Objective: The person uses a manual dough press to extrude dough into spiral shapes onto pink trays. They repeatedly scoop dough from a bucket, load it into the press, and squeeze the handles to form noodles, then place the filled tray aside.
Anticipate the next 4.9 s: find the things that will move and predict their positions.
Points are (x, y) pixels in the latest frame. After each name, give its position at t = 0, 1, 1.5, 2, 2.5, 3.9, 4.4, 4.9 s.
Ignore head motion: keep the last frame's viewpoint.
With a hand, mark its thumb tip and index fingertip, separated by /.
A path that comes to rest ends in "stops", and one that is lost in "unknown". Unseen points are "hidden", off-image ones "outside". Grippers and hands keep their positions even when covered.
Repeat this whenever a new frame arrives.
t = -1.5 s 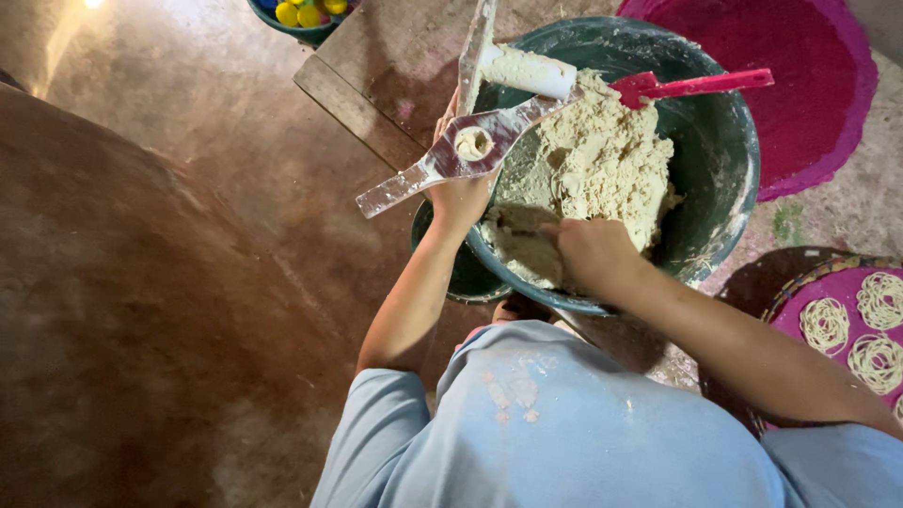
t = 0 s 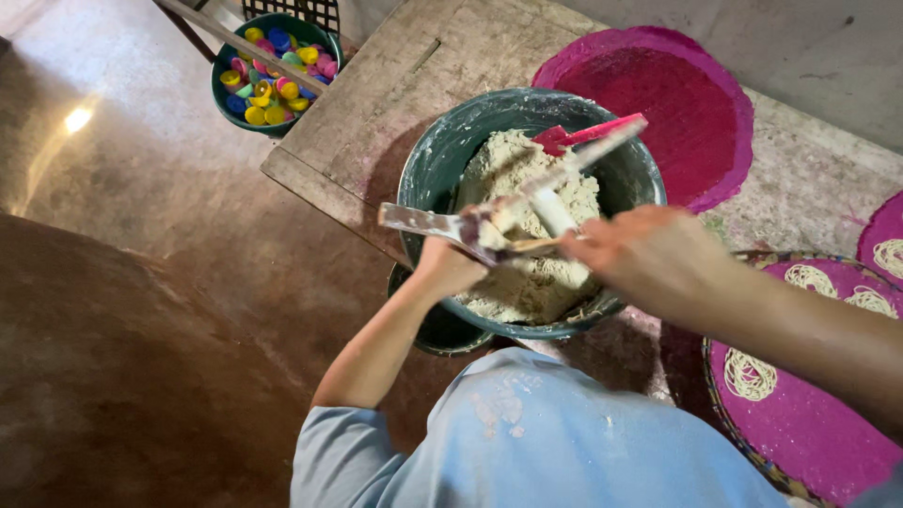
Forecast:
wooden dough press base with barrel: (484, 237) (469, 186) (428, 161) (766, 383) (891, 462) (887, 405) (881, 399) (892, 384)
wooden dough press plunger: (539, 190) (473, 100) (447, 76) outside outside outside outside outside
small dough-covered knife: (543, 247) (559, 216) (565, 252) (541, 279) stops
left hand: (499, 247)/(501, 216) (485, 194)/(469, 156) (474, 177)/(468, 150) (789, 429)/(801, 378) outside (840, 279)/(869, 281) (866, 273)/outside (796, 388)/(793, 350)
right hand: (601, 254)/(577, 245) (579, 245)/(560, 218) (582, 266)/(566, 245) outside outside outside outside outside

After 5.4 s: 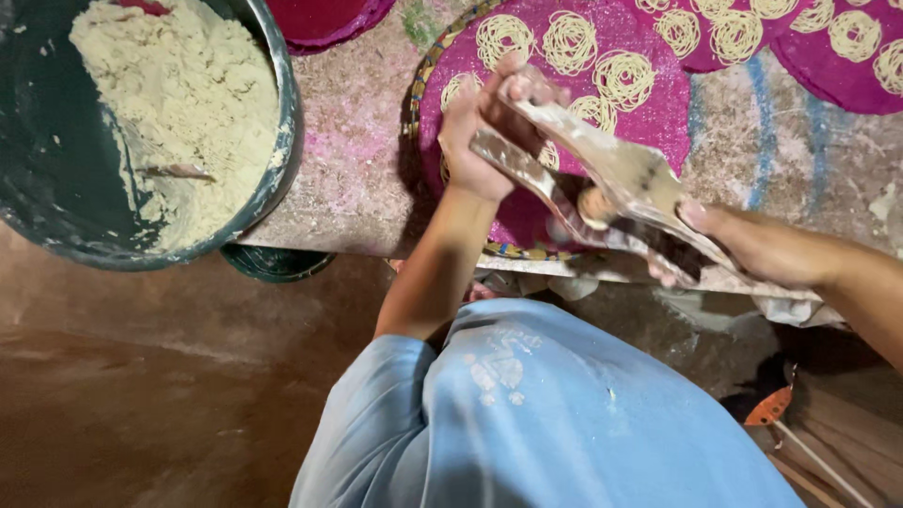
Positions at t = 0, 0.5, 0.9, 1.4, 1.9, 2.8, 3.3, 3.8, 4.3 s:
wooden dough press base with barrel: (576, 212) (556, 185) (560, 190) (552, 169) (599, 225) (611, 188) (607, 165) (654, 172) (655, 146)
wooden dough press plunger: (628, 176) (597, 156) (598, 158) (589, 143) (644, 194) (650, 169) (649, 149) (693, 152) (687, 125)
left hand: (451, 83)/(510, 72) (425, 69)/(462, 82) (427, 72)/(461, 87) (485, 147)/(511, 149) (487, 110)/(544, 97) (520, 71)/(545, 90) (561, 130)/(587, 148) (597, 83)/(611, 90) (572, 6)/(597, 47)
right hand: (674, 209)/(653, 258) (642, 189)/(645, 211) (650, 191)/(656, 207) (645, 181)/(627, 181) (703, 220)/(672, 259) (693, 201)/(694, 211) (702, 187)/(688, 183) (739, 193)/(723, 229) (731, 151)/(726, 166)

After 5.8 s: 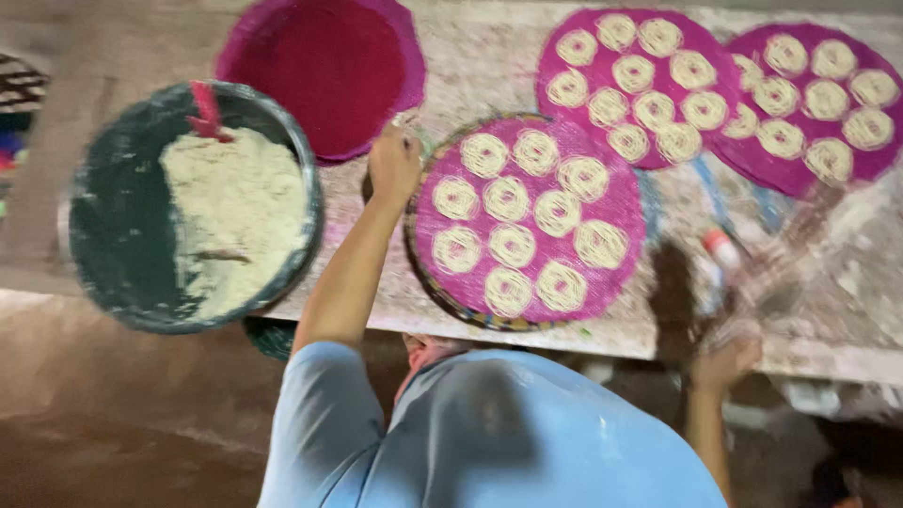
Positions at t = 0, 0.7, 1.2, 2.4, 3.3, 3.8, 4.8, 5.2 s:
wooden dough press base with barrel: (748, 275) (759, 343) (785, 321) (302, 344) (178, 252) (169, 246) (112, 264) (97, 251)
wooden dough press plunger: (797, 275) (796, 364) (820, 340) (334, 367) (219, 177) (201, 178) (84, 197) (71, 182)
small dough-covered knife: (222, 257) (222, 257) (222, 257) (222, 257) hidden hidden (275, 239) (259, 262)
dark red round mesh mat: (322, 73) (323, 67) (470, 50) (532, 199) stops
left hand: (428, 125)/(418, 120) (393, 84)/(366, 72) (502, 106)/(483, 112) (310, 356)/(364, 325) (203, 276)/(207, 255) (193, 270)/(195, 246) (146, 249)/(102, 240) (126, 238)/(74, 219)
right hand: (758, 302)/(758, 293) (756, 382)/(739, 351) (791, 371)/(757, 333) (379, 332)/(378, 299) (195, 188)/(142, 194) (176, 208)/(118, 202) (312, 239)/(274, 239) (285, 253)/(263, 254)

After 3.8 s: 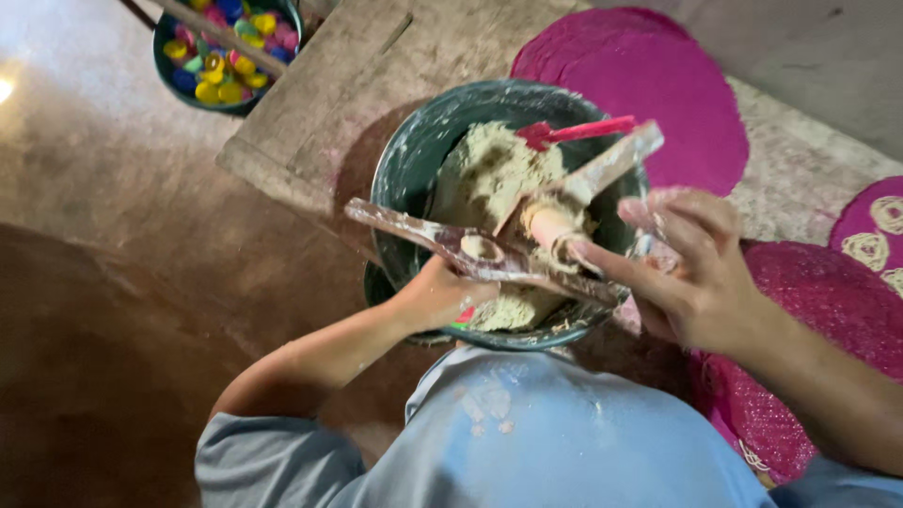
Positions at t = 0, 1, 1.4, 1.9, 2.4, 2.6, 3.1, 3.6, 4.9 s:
wooden dough press base with barrel: (480, 253) (405, 237) (405, 221) (482, 242) (468, 230) (467, 233) (468, 225) (461, 231) (445, 184)
wooden dough press plunger: (553, 209) (419, 164) (423, 149) (536, 179) (525, 167) (524, 174) (536, 174) (516, 163) (433, 71)
small dough-covered knife: hidden (535, 271) (548, 305) (539, 223) (521, 232) (514, 244) (511, 244) (509, 244) (532, 202)
left hand: (493, 289)/(502, 265) (439, 236)/(413, 212) (434, 220)/(404, 184) (496, 247)/(497, 204) (488, 240)/(488, 204) (485, 241)/(485, 201) (489, 234)/(500, 201) (487, 231)/(485, 183) (455, 188)/(440, 146)
right hand: (615, 276)/(585, 254) (574, 290)/(527, 268) (583, 313)/(546, 295) (568, 237)/(566, 229) (589, 235)/(576, 228) (577, 247)/(562, 238) (570, 244)/(555, 235) (574, 252)/(565, 240) (544, 222)/(531, 198)

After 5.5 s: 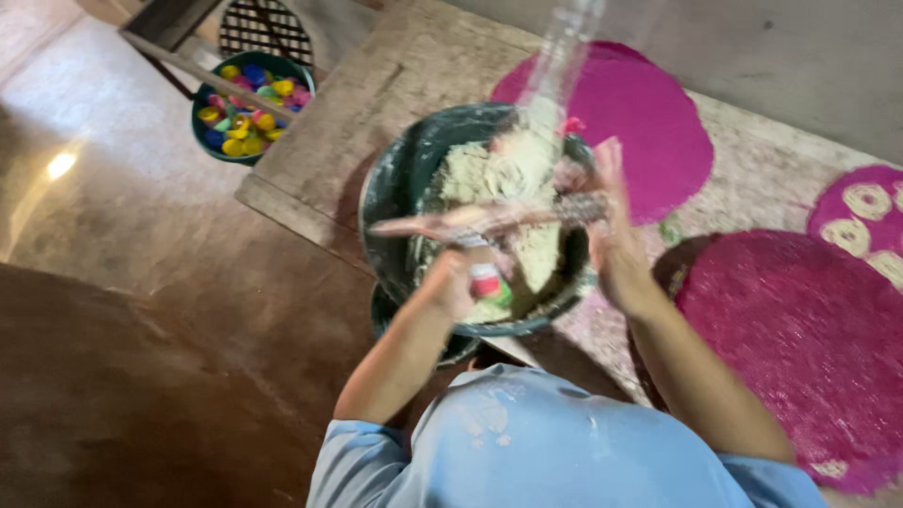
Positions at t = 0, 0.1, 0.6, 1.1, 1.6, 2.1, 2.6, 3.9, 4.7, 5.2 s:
wooden dough press base with barrel: (473, 223) (576, 279) (768, 387) (880, 427) (823, 441) (808, 402) (815, 388) (820, 371) (858, 384) (782, 385)
wooden dough press plunger: (533, 141) (674, 225) outside outside outside outside (896, 398) outside outside (871, 379)
small dough-covered knife: (490, 253) (488, 261) (481, 300) stops
left hand: (492, 249)/(498, 225) (557, 302)/(573, 269) (779, 425)/(792, 387) (872, 414)/outside (820, 321)/outside (773, 283)/(832, 254) (755, 263)/(796, 264) (716, 392)/(761, 353) (716, 375)/(741, 360) (748, 265)/(811, 238)
right hand: (568, 241)/(577, 183) (637, 241)/(660, 181) outside outside outside outside outside outside/(879, 443) outside (895, 432)/(833, 469)

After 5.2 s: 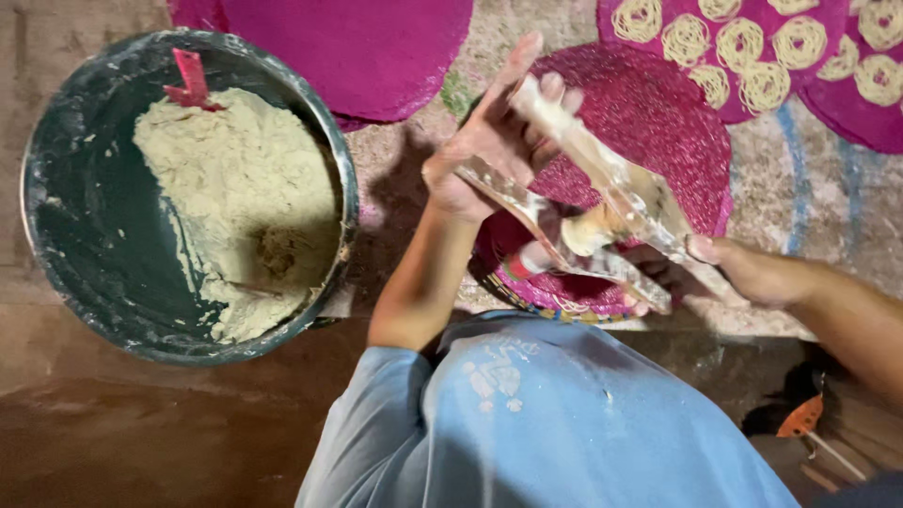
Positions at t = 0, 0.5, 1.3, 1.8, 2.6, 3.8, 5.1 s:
wooden dough press base with barrel: (564, 240) (538, 184) (545, 141) (562, 119) (557, 104) (582, 44) (757, 169)
wooden dough press plunger: (635, 200) (590, 153) (595, 120) (614, 104) (597, 77) (624, 29) (828, 174)
left hand: (463, 146)/(525, 73) (427, 73)/(461, 68) (443, 20)/(490, 23) (490, 178)/(487, 124) outside (513, 68)/(518, 54) (546, 93)/(539, 56)
right hand: (676, 231)/(648, 274) (639, 184)/(621, 231) (639, 151)/(624, 178) (655, 141)/(616, 169) (633, 92)/(625, 152) (643, 54)/(631, 96) (820, 234)/(743, 214)

